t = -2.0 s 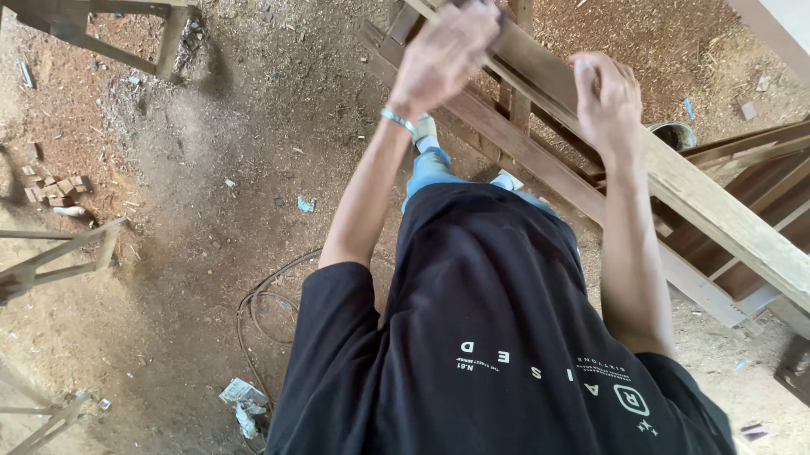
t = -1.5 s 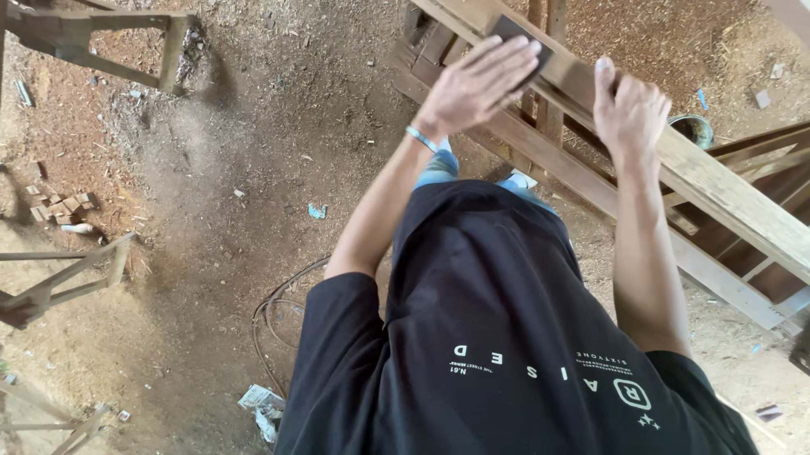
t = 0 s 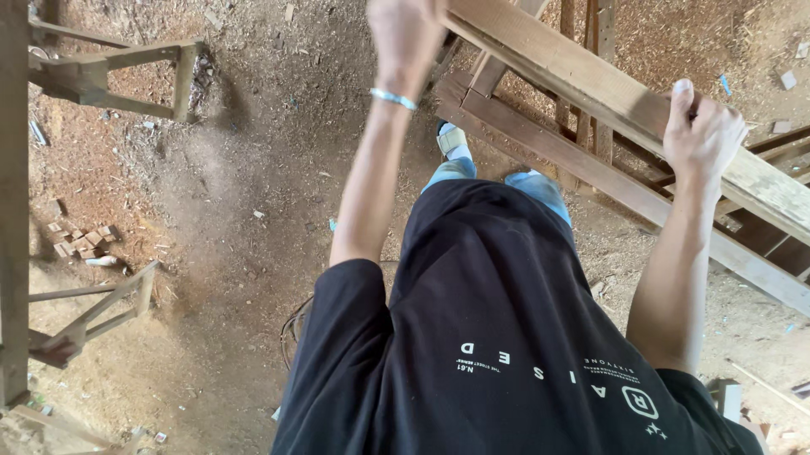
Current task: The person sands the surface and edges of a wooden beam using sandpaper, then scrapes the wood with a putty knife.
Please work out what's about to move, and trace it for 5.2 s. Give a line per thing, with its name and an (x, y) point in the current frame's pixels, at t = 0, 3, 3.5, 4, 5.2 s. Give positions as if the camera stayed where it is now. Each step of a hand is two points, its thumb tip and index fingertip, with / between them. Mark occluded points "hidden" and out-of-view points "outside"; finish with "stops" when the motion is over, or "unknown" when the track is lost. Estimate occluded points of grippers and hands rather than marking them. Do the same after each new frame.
long wooden beam: (620, 104) (595, 102) (597, 106) (600, 106) (608, 127)
right hand: (687, 90)/(671, 116) (684, 104)/(665, 113) (679, 104)/(665, 123) (675, 103)/(667, 124) (657, 109)/(649, 144)

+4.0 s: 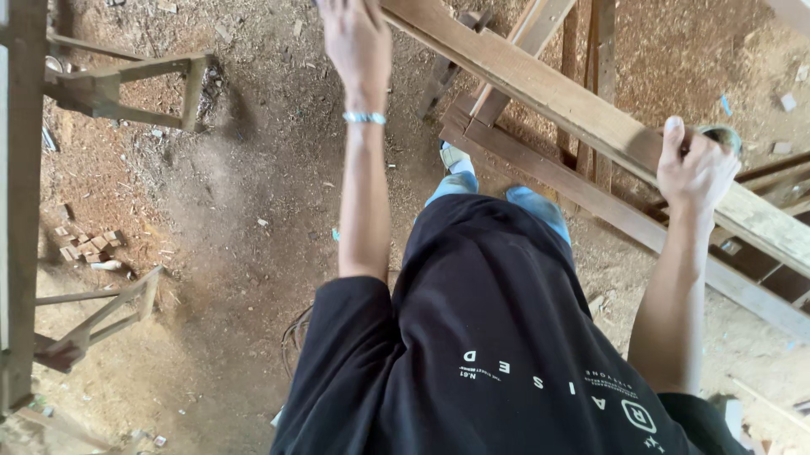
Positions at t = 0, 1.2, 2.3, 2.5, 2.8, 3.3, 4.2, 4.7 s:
long wooden beam: (607, 129) (616, 149) (611, 141) (611, 144) (622, 148) (619, 142) (651, 150) (716, 169)
dark folded sandpaper: hidden (405, 9) (401, 15) (491, 48) (532, 85) (495, 70) (561, 77) (571, 97)
left hand: outside (448, 17)/outside (439, 32)/(429, 0) (520, 74)/(512, 44) (529, 119)/(547, 89) (461, 53)/(487, 58) (570, 113)/(586, 80) (580, 130)/(598, 95)
right hand: (682, 128)/(673, 148) (665, 134)/(656, 167) (670, 137)/(658, 156) (671, 137)/(658, 157) (675, 141)/(659, 161) (680, 139)/(660, 149) (672, 125)/(665, 151) (682, 112)/(669, 124)

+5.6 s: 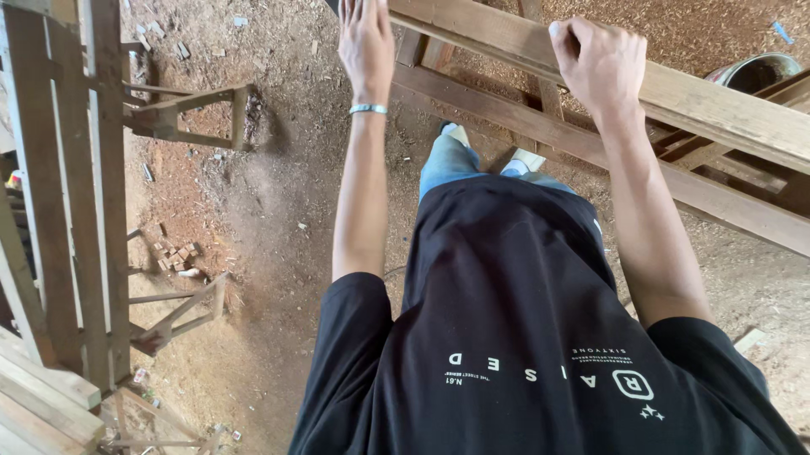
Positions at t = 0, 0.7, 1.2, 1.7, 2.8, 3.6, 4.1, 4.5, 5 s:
long wooden beam: (633, 82) (625, 78) (626, 88) (624, 81) (614, 78) (612, 87) (622, 98) (632, 109) (645, 111)
dark folded sandpaper: (339, 6) (453, 10) (427, 7) outside outside (462, 23) outside outside outside
left hand: (386, 3)/outside (504, 45)/(504, 6) (468, 35)/(463, 1) (404, 15)/outside outside (475, 49)/(479, 15) outside outside outside
right hand: (560, 23)/(569, 47) (670, 30)/(643, 56) (704, 47)/(672, 56) (722, 48)/(680, 72) (726, 52)/(687, 76) (719, 67)/(683, 88) unknown

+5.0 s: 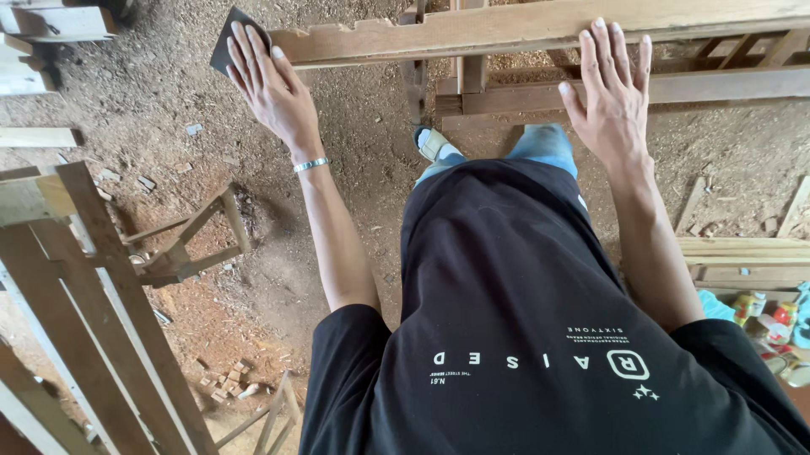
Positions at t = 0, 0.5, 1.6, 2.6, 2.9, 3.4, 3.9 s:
long wooden beam: (544, 28) (569, 24) (485, 4) (472, 13) (455, 13) outside outside
dark folded sandpaper: (239, 44) (287, 50) (524, 46) (665, 37) (718, 46) (695, 70) (678, 69)
left hand: (274, 52)/(248, 29) (319, 61)/(300, 36) (518, 54)/(521, 32) (506, 46)/outside (508, 21)/outside outside outside
right hand: (564, 85)/(592, 37) (595, 47)/outside (524, 83)/(547, 26) (663, 46)/(676, 21) (769, 35)/(785, 4) (688, 71)/(687, 68) (674, 76)/(670, 72)

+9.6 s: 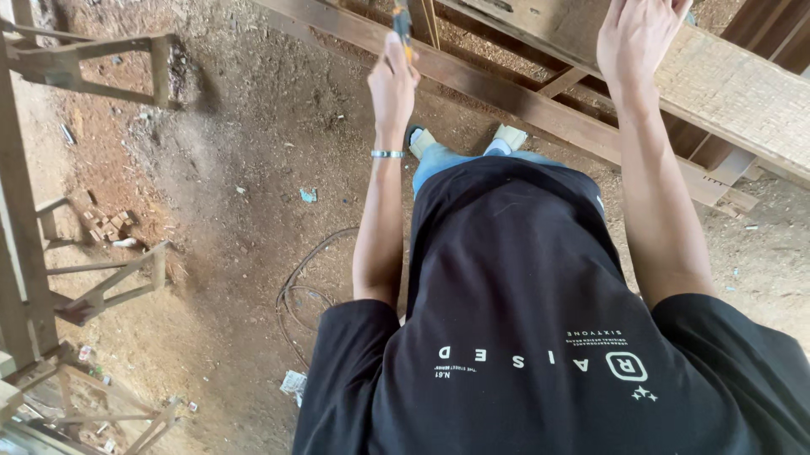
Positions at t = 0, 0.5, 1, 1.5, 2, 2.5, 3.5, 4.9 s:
dark folded sandpaper: hidden hidden (665, 24) (672, 41) (683, 44) (684, 48) (665, 49) (679, 110)
putty knife with black and orange handle: (401, 21) (397, 17) (392, 12) (434, 24) (486, 15) (423, 11) (429, 11) (538, 1)
left hand: (390, 40)/(412, 55) (387, 27)/(403, 32) (391, 27)/(400, 41) (441, 46)/(428, 33) (485, 52)/(486, 11) (441, 52)/(407, 16) (400, 44)/(428, 22) (549, 45)/(529, 49)

